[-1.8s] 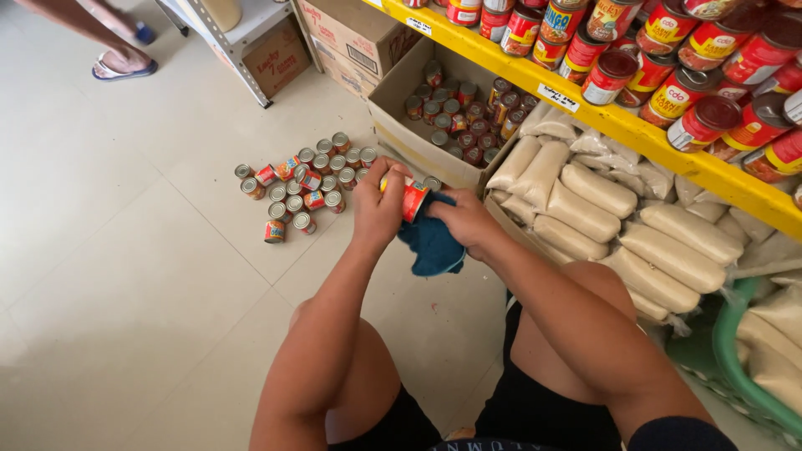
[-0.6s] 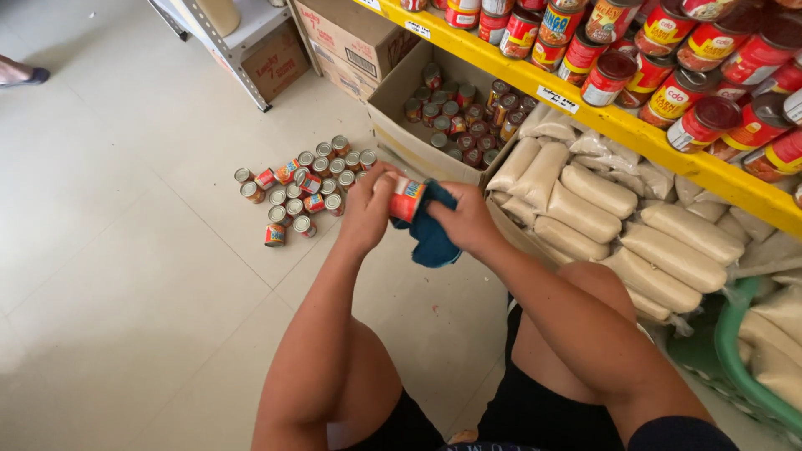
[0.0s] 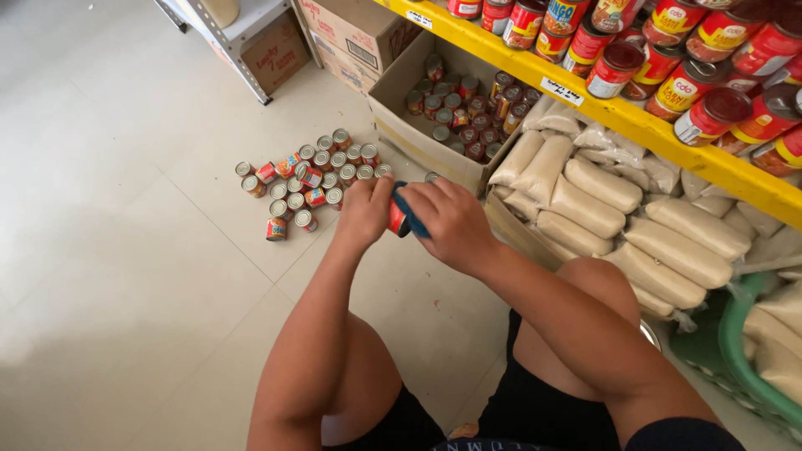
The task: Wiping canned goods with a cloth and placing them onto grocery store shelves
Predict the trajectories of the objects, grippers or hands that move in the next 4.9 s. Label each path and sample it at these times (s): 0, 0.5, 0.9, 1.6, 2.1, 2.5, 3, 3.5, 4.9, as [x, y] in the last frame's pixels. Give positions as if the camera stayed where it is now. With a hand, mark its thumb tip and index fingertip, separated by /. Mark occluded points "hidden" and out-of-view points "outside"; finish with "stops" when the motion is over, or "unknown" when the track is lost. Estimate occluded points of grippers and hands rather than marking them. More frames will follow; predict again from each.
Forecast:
teal cleaning cloth: [410, 210] [435, 250] [437, 238] [419, 197] [467, 159] [432, 183] [462, 171] [448, 178] [435, 212]
small red Bingo can: [396, 215] [414, 202] [400, 172] [413, 166] [407, 178] [408, 185] [417, 186] [411, 185] [400, 219]
left hand: [392, 176]/[393, 205] [393, 170]/[417, 174] [380, 155]/[391, 152] [395, 156]/[411, 170] [382, 160]/[416, 169] [394, 156]/[417, 167] [390, 158]/[422, 162] [384, 153]/[415, 172] [418, 223]/[417, 211]
right hand: [410, 213]/[401, 189] [426, 217]/[428, 223] [433, 199]/[427, 202] [412, 186]/[411, 171] [456, 139]/[466, 126] [417, 175]/[423, 162] [451, 151]/[460, 145] [435, 169]/[443, 158] [424, 231]/[420, 193]

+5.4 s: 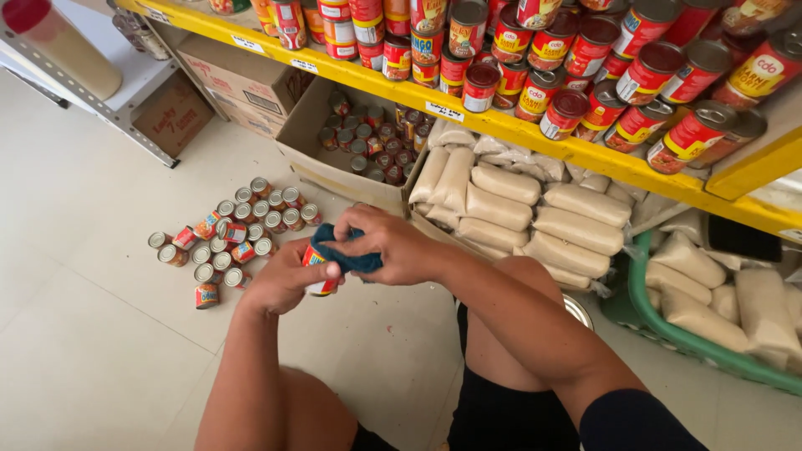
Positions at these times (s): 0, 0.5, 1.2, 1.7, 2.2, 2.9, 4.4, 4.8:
teal cleaning cloth: [347, 249] [345, 247] [367, 265] [389, 283] [392, 281] [388, 295] [394, 299] [392, 282]
small red Bingo can: [320, 268] [316, 258] [269, 235] [266, 219] [273, 215] [466, 64] [480, 65] [468, 77]
left hand: [339, 270]/[337, 256] [342, 267]/[332, 252] [277, 216]/[274, 224] [257, 224]/[266, 205] [303, 231]/[256, 195] [479, 88]/[453, 45] [487, 90]/[456, 40] [387, 111]/[347, 92]
right hand: [349, 269]/[331, 251] [347, 265]/[341, 250] [377, 278]/[372, 264] [390, 289]/[383, 274] [393, 287]/[386, 271] [402, 297]/[391, 286] [411, 305]/[417, 298] [418, 290]/[390, 270]

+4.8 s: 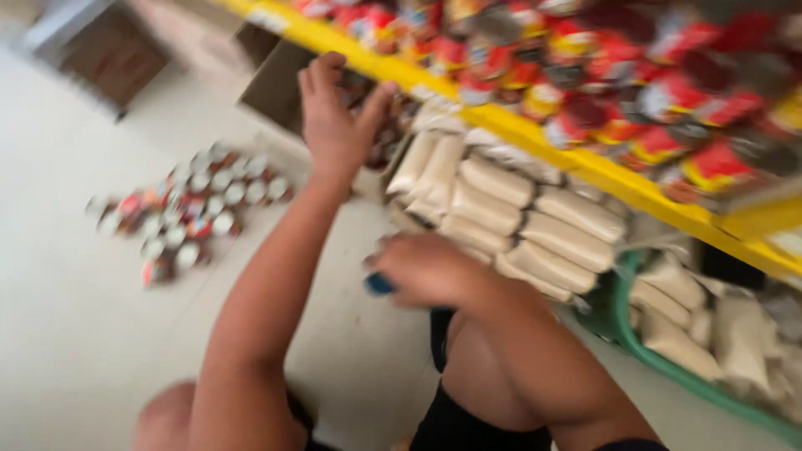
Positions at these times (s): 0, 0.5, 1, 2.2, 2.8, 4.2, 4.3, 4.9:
teal cleaning cloth: [380, 283] [401, 287] [363, 350] [359, 292] [269, 251] [330, 231] [327, 235] [293, 257]
small red and yellow Lucky 7 can: [348, 196] [348, 196] [348, 196] [245, 239] [230, 266] [244, 233] [249, 238] [246, 248]
left hand: [385, 90]/[339, 64] [199, 272]/[184, 278] [332, 227]/[321, 205] [259, 245]/[244, 222] [280, 266]/[257, 227] [282, 247]/[262, 201] [286, 248]/[267, 206] [281, 257]/[266, 215]
right hand: [408, 295]/[379, 270] [413, 304]/[388, 271] [382, 346]/[349, 323] [344, 292]/[346, 273] [276, 270]/[254, 254] [317, 218]/[312, 196] [313, 225]/[305, 203] [306, 279]/[284, 246]

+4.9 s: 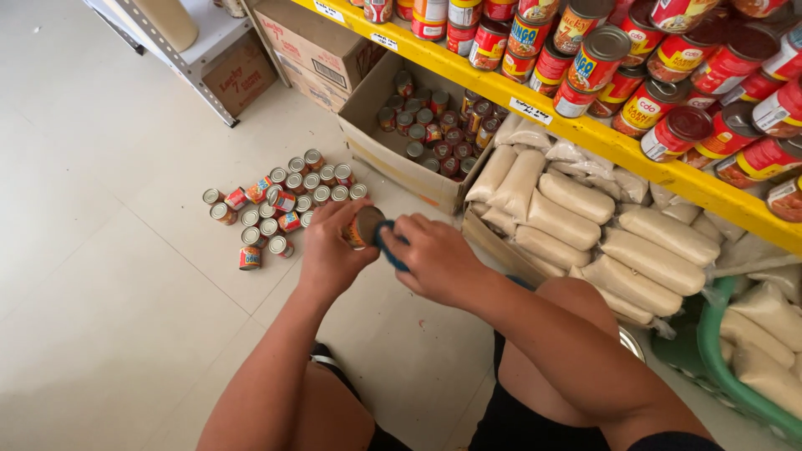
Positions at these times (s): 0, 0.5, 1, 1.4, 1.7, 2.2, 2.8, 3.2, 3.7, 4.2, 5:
teal cleaning cloth: [390, 244] [433, 236] [385, 223] [381, 223] [401, 223] [388, 209] [377, 222] [415, 209] [392, 213] [409, 208] [392, 216]
small red and yellow Lucky 7 can: [363, 228] [361, 220] [367, 218] [364, 223] [362, 219] [370, 213] [367, 231] [374, 208] [379, 223] [380, 212] [370, 216]
left hand: [380, 243]/[373, 204] [367, 213]/[355, 197] [352, 185]/[371, 205] [359, 190]/[370, 219] [350, 183]/[362, 204] [349, 178]/[365, 173] [350, 181]/[379, 196] [343, 175]/[378, 182] [355, 177]/[384, 201] [354, 176]/[385, 196] [349, 174]/[378, 202]
right hand: [399, 266]/[383, 233] [426, 235]/[414, 210] [388, 243]/[374, 224] [389, 248]/[367, 221] [411, 243]/[393, 227] [391, 229]/[380, 206] [374, 238]/[368, 228] [402, 199]/[404, 187] [387, 222]/[378, 211] [400, 203]/[398, 189] [392, 209]/[383, 197]

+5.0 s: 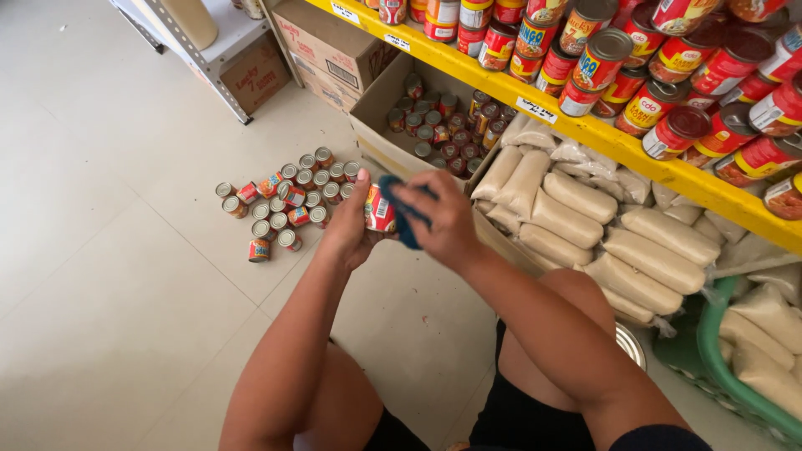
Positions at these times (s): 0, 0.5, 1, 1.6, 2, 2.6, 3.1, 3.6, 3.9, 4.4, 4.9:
teal cleaning cloth: [401, 209] [388, 220] [401, 194] [403, 190] [394, 208] [399, 201] [416, 199] [425, 225] [427, 228] [433, 230] [448, 231]
small red and yellow Lucky 7 can: [380, 209] [382, 195] [384, 210] [385, 207] [377, 213] [379, 208] [383, 211] [385, 206] [392, 213] [401, 220] [403, 222]
left hand: [360, 168]/[387, 197] [362, 167]/[385, 188] [369, 173]/[393, 196] [367, 171]/[389, 194] [362, 172]/[382, 197] [361, 170]/[384, 194] [361, 172]/[393, 188] [408, 237]/[396, 180] [408, 239]/[404, 186] [416, 247]/[414, 197] [426, 253]/[422, 202]
right hand: [401, 202]/[393, 190] [393, 222]/[379, 211] [409, 199]/[397, 186] [403, 201]/[391, 186] [397, 217]/[382, 201] [402, 209]/[388, 191] [415, 194]/[406, 178] [411, 212]/[409, 192] [410, 217]/[414, 200] [417, 219]/[422, 207] [431, 220]/[429, 212]

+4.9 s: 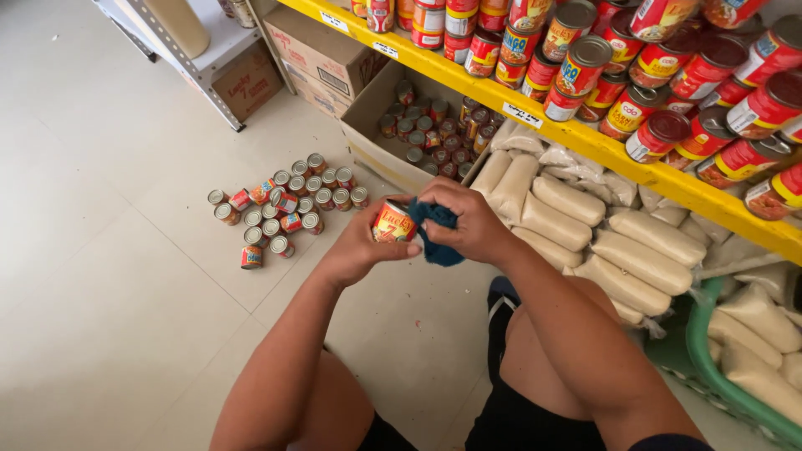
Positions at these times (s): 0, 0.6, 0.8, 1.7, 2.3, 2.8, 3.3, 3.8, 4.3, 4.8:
teal cleaning cloth: [437, 232] [431, 229] [435, 228] [433, 225] [439, 229] [440, 216] [444, 207] [395, 217] [423, 255] [421, 282]
small red and yellow Lucky 7 can: [393, 223] [389, 216] [398, 218] [397, 216] [402, 208] [398, 212] [364, 207] [366, 218] [366, 209] [421, 202]
left hand: [416, 254]/[412, 203] [411, 235]/[384, 199] [399, 213]/[393, 211] [383, 200]/[399, 213] [411, 219]/[395, 194] [361, 185]/[402, 217] [336, 182]/[383, 217] [355, 187]/[376, 224] [348, 184]/[369, 209] [428, 231]/[416, 181]
right hand: [420, 221]/[418, 213] [417, 215]/[418, 206] [422, 211]/[421, 204] [427, 216]/[424, 206] [431, 212]/[434, 203] [424, 209]/[428, 200] [437, 187]/[442, 180] [390, 224]/[380, 210] [408, 233]/[405, 228] [433, 279]/[434, 282]

